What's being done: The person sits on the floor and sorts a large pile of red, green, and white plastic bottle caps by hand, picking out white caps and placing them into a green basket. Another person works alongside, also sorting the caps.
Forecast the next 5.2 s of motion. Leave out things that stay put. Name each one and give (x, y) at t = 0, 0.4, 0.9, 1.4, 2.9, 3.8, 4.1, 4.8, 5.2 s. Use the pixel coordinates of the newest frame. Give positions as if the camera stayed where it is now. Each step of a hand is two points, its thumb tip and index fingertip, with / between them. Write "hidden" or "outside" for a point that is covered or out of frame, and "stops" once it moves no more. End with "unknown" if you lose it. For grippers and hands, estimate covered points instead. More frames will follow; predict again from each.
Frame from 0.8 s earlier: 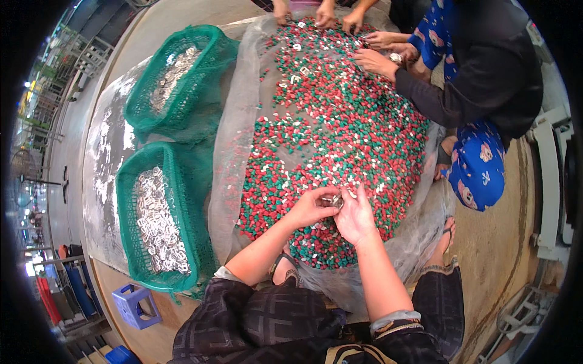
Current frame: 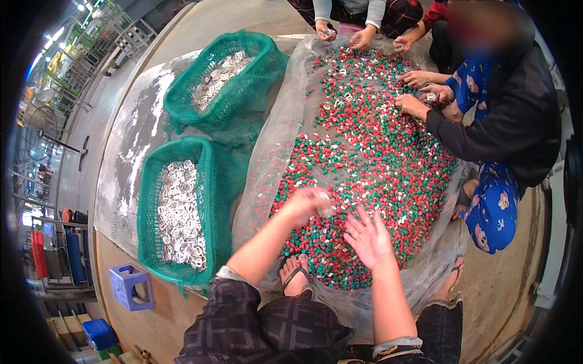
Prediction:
left hand: (324, 195)/(326, 191) (232, 111)/(236, 107) (365, 275)/(380, 254) (323, 183)/(321, 161) (303, 247)/(310, 241) (294, 214)/(299, 204) (322, 196)/(321, 180) (374, 152)/(370, 138) (361, 195)/(364, 183)
right hand: (378, 210)/(357, 208) (395, 210)/(381, 207) (422, 218)/(414, 215) (437, 229)/(431, 226) (392, 229)/(391, 227) (373, 242)/(380, 235) (418, 231)/(423, 224) (410, 227)/(417, 223) (417, 225)/(422, 222)

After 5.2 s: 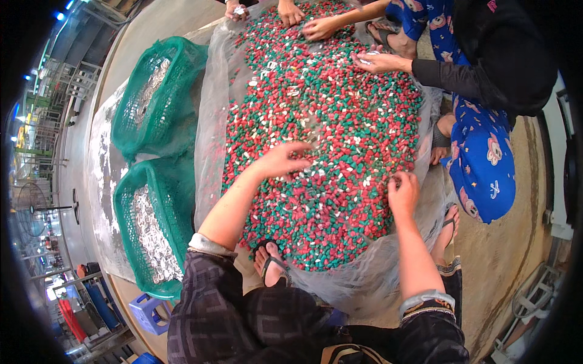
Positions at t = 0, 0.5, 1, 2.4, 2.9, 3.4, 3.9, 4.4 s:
silver metal buckle: hidden hidden hidden (317, 199) (317, 199) (323, 208) (318, 218) (287, 219)
silver metal buckle: hidden hidden hidden (305, 230) (305, 230) (305, 230) (294, 221) (295, 214)
left hand: (307, 168)/(310, 153) (307, 209)/(305, 196) (139, 214)/(134, 212) (288, 172)/(291, 163) (315, 195)/(313, 186) (293, 213)/(292, 210) (302, 229)/(298, 224) (294, 220)/(298, 212)
right hand: (391, 181)/(396, 177) (429, 177)/(441, 167) (435, 190)/(453, 182) (401, 214)/(424, 201) (375, 189)/(382, 181) (325, 209)/(331, 198) (335, 210)/(326, 210) (302, 217)/(298, 216)

